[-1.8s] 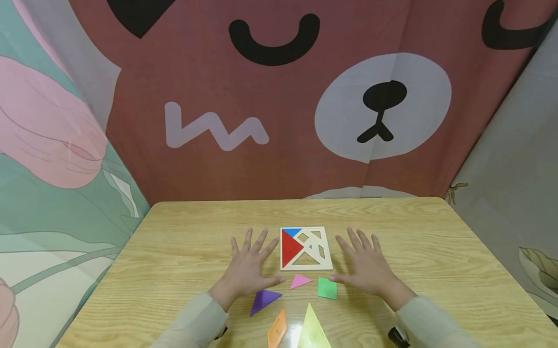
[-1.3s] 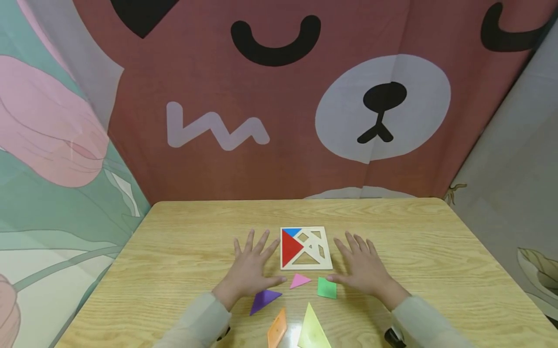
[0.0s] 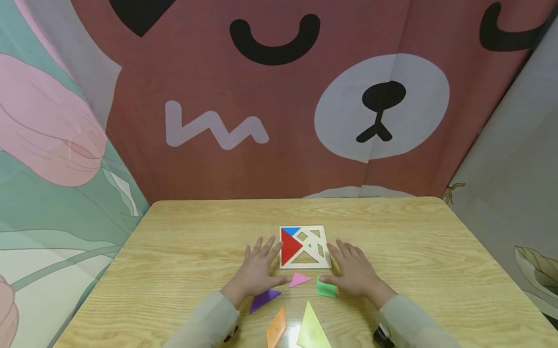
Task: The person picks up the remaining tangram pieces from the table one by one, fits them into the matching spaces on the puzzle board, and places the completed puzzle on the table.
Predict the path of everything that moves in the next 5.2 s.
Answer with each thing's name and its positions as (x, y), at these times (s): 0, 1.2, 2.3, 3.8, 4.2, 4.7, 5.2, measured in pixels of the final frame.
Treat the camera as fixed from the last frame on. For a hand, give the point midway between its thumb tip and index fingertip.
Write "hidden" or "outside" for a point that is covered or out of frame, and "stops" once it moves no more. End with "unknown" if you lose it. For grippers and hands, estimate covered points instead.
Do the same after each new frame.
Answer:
right hand: (326, 261) (323, 265) (322, 263) (327, 267) (330, 271) (328, 272) (322, 284)

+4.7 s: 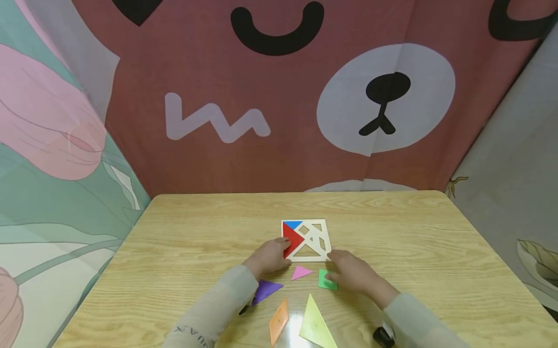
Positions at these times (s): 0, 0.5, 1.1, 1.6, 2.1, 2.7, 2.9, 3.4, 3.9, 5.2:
large yellow triangle tangram piece: (315, 326) (315, 326) (315, 326) (315, 326) (315, 326) (311, 326) (311, 326) (314, 321) (318, 318) (315, 293)
right hand: (330, 266) (323, 277) (317, 299) (313, 318) (315, 320) (314, 320) (313, 321) (315, 311) (318, 306) (323, 279)

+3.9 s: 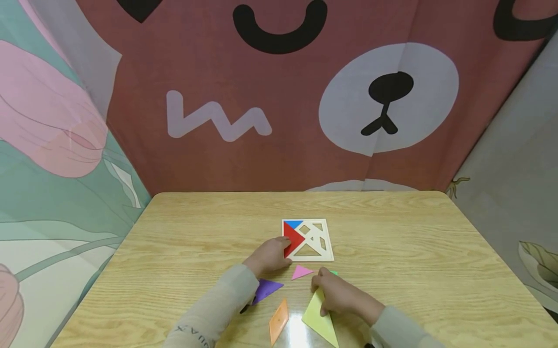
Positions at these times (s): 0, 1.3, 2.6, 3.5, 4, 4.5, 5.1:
large yellow triangle tangram piece: (318, 318) (315, 293) (316, 269) (315, 256) (315, 252) (314, 249) (315, 245)
right hand: (319, 306) (324, 278) (331, 263) (332, 254) (332, 252) (331, 250) (331, 247)

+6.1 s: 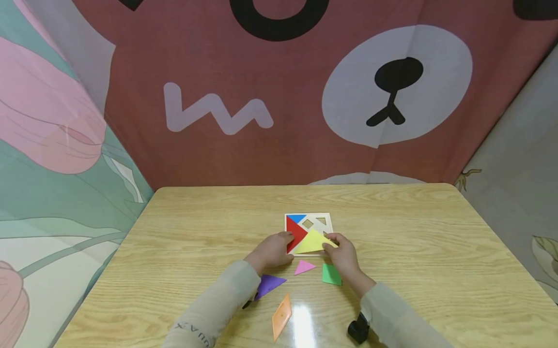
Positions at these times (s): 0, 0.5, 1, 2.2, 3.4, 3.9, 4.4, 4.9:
right hand: (324, 241) (325, 243) (325, 244) (321, 245) (322, 248) (320, 253) (315, 259) (309, 266)

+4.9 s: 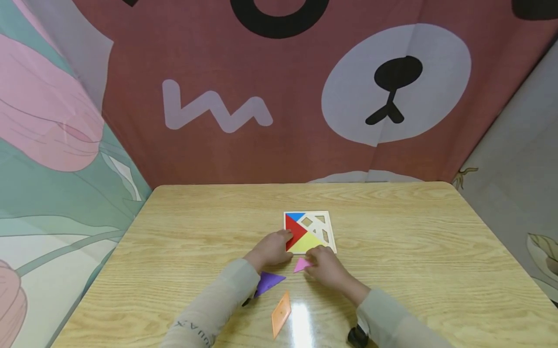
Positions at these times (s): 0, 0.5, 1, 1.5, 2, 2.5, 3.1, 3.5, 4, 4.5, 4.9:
right hand: (308, 264) (301, 271) (295, 284) (292, 292) (290, 299) (288, 303) (288, 305) (287, 301) (290, 295) stops

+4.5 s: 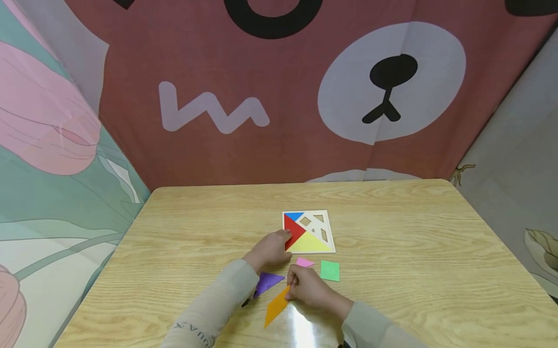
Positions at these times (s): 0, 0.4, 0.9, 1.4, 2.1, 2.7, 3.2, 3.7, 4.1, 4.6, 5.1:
orange parallelogram tangram piece: (276, 306) (276, 304) (275, 301) (274, 298) (274, 294) (281, 286) (287, 280) (290, 275) (293, 269) (297, 260) (305, 253)
right hand: (291, 292) (291, 291) (291, 291) (289, 292) (291, 291) (295, 282) (298, 272) (301, 265) (304, 260) (312, 253) (318, 243)

